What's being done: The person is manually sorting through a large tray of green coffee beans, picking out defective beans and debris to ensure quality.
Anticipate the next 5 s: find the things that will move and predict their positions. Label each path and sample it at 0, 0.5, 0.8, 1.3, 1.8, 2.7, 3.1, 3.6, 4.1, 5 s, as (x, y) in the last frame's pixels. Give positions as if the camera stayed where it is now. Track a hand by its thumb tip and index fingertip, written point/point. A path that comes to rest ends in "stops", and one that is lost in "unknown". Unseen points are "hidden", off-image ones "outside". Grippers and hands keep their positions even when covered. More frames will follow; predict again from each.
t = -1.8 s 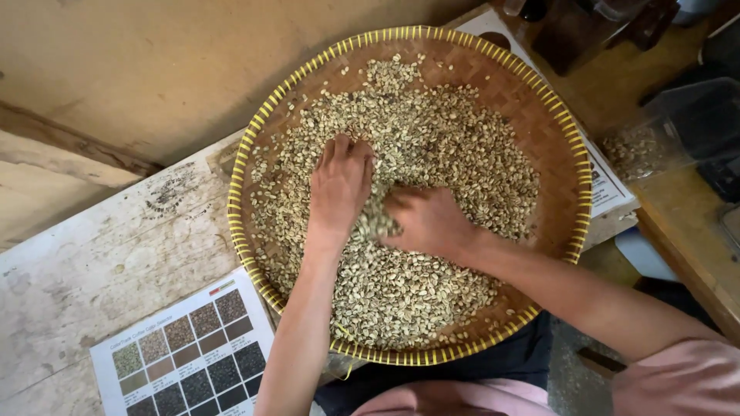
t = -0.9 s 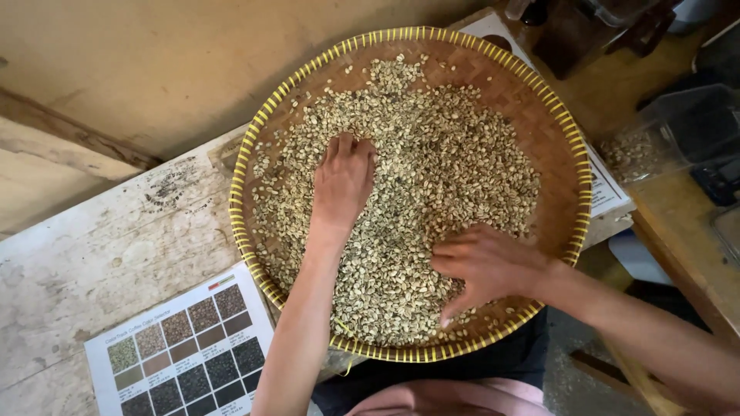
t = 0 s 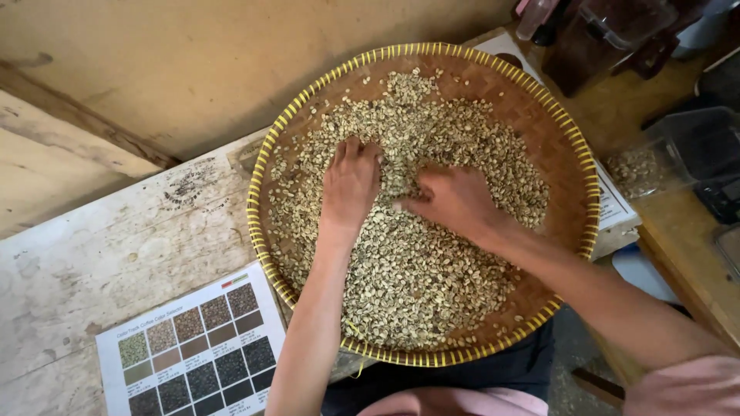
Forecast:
left hand: (375, 163)/(376, 162) (354, 154)/(354, 155) (353, 158)/(351, 158) (362, 165)/(358, 164) (362, 163)/(359, 164) (409, 184)/(383, 161) (384, 174)/(374, 166) (386, 172)/(378, 166) (367, 157)/(364, 160) (414, 201)/(412, 195)
right hand: (398, 206)/(433, 205) (357, 279)/(377, 261) (381, 212)/(388, 198) (426, 186)/(460, 193) (369, 271)/(389, 245) (416, 222)/(451, 208) (415, 186)/(447, 194) (405, 253)/(431, 229) (405, 185)/(424, 186) (458, 129)/(457, 152)

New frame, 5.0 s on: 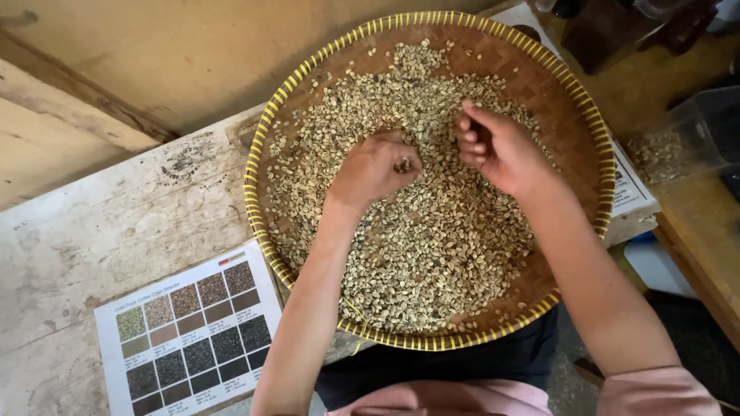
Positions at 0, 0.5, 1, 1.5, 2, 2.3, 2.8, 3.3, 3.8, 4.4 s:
left hand: (419, 180)/(416, 173) (409, 169)/(416, 163) (438, 188)/(441, 180) (453, 196)/(450, 174) (403, 153)/(410, 139) (437, 181)/(435, 174) (452, 208)/(458, 195) (447, 188)/(455, 180) (438, 152)/(452, 130) (420, 151)/(427, 138)
right hand: (468, 102)/(467, 127) (470, 113)/(448, 116) (474, 112)/(449, 111) (482, 108)/(461, 105) (472, 106)/(458, 110) (473, 102)/(472, 124) (468, 107)/(470, 128) (462, 106)/(446, 128) (457, 118)/(430, 140) (507, 101)/(510, 95)

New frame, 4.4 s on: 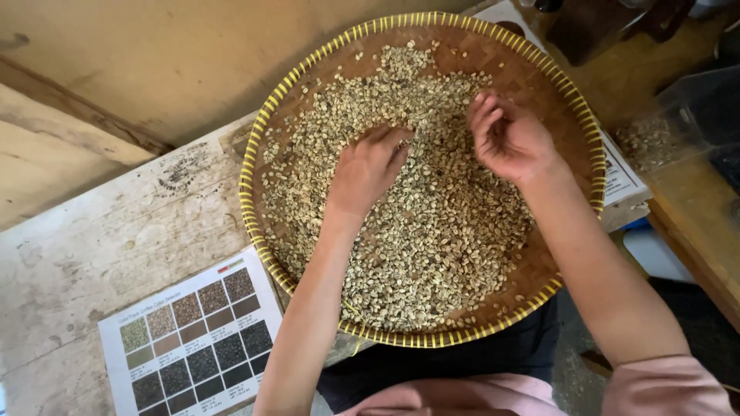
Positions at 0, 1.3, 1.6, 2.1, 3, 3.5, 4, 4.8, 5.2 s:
left hand: (407, 154)/(413, 141) (418, 162)/(423, 150) (421, 161)/(422, 151) (363, 134)/(376, 114) (344, 130)/(350, 111) (348, 131)/(341, 117) (316, 112)/(328, 106) (321, 118)/(317, 118) (326, 151)/(317, 137)
right hand: (491, 100)/(493, 95) outside/(723, 98) outside/(730, 88) (509, 183)/(524, 122) (377, 242)/(349, 198) (426, 221)/(431, 210) (392, 236)/(380, 213) (389, 197)/(390, 186) (466, 129)/(456, 116)

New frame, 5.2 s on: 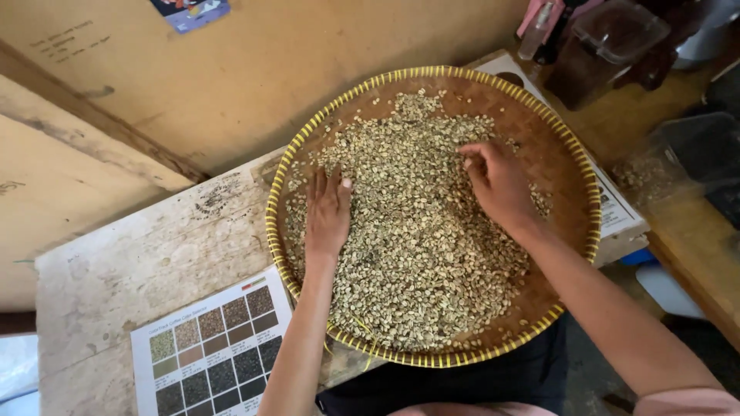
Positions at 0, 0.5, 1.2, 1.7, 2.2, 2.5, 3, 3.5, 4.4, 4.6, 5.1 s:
left hand: (347, 177)/(339, 166) (434, 216)/(448, 196) (323, 190)/(353, 179) (407, 176)/(438, 162) (358, 150)/(391, 148) (331, 155)/(358, 158) (312, 153)/(339, 151) (365, 164)/(365, 149) (383, 177)/(375, 163) (387, 181)/(382, 168) (384, 179)/(378, 168)
right hand: (468, 161)/(459, 150) (475, 157)/(467, 147) (462, 164)/(449, 159) (474, 159)/(459, 152) (458, 169)/(450, 154) (402, 228)/(417, 174) (344, 237)/(355, 178) (388, 212)/(400, 165) (399, 210)/(400, 205) (393, 215)/(394, 211) (393, 215)/(393, 211)

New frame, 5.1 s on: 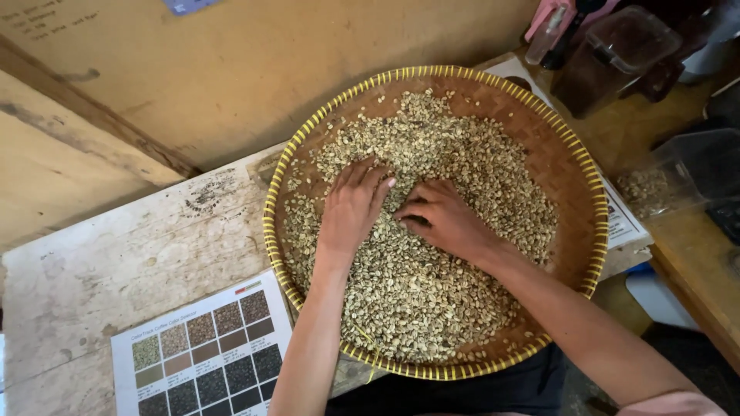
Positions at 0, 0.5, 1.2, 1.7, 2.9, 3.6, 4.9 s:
left hand: (394, 184)/(387, 172) (394, 185)/(390, 177) (389, 200)/(389, 194) (403, 216)/(397, 199) (395, 200)/(387, 192) (387, 196)/(380, 190) (398, 205)/(393, 193)
right hand: (403, 222)/(401, 218) (410, 209)/(409, 205) (412, 215)/(411, 211) (419, 217)/(419, 215) (418, 214)/(415, 211) (415, 273)/(411, 262) (444, 266)/(440, 256)

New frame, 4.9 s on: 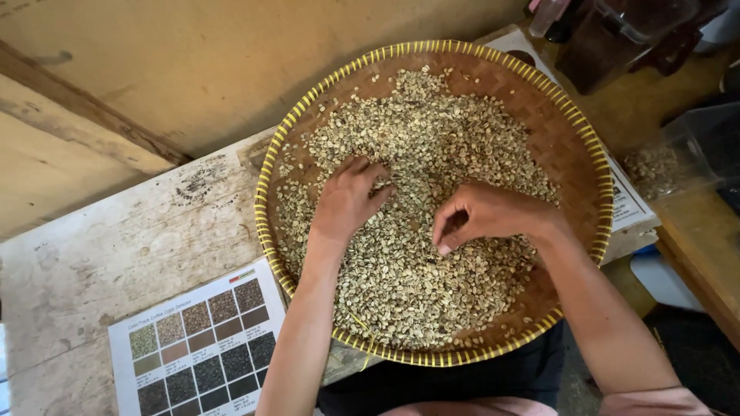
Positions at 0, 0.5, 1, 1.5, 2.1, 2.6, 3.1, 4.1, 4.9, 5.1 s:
left hand: (392, 192)/(387, 180) (394, 192)/(387, 182) (405, 199)/(392, 181) (387, 187)/(384, 173) (381, 185)/(378, 175) (384, 187)/(380, 177) (382, 190)/(380, 181) (359, 170)/(363, 167) (368, 186)/(371, 179) (379, 188)/(377, 179)
right hand: (439, 255)/(435, 245) (420, 244)/(408, 228) (436, 174)/(443, 166) (426, 204)/(424, 198) (415, 220)/(403, 218) (401, 232)/(393, 228) (396, 239)/(392, 235) (412, 192)/(403, 190) (407, 195)/(397, 192) (390, 231)/(386, 213)

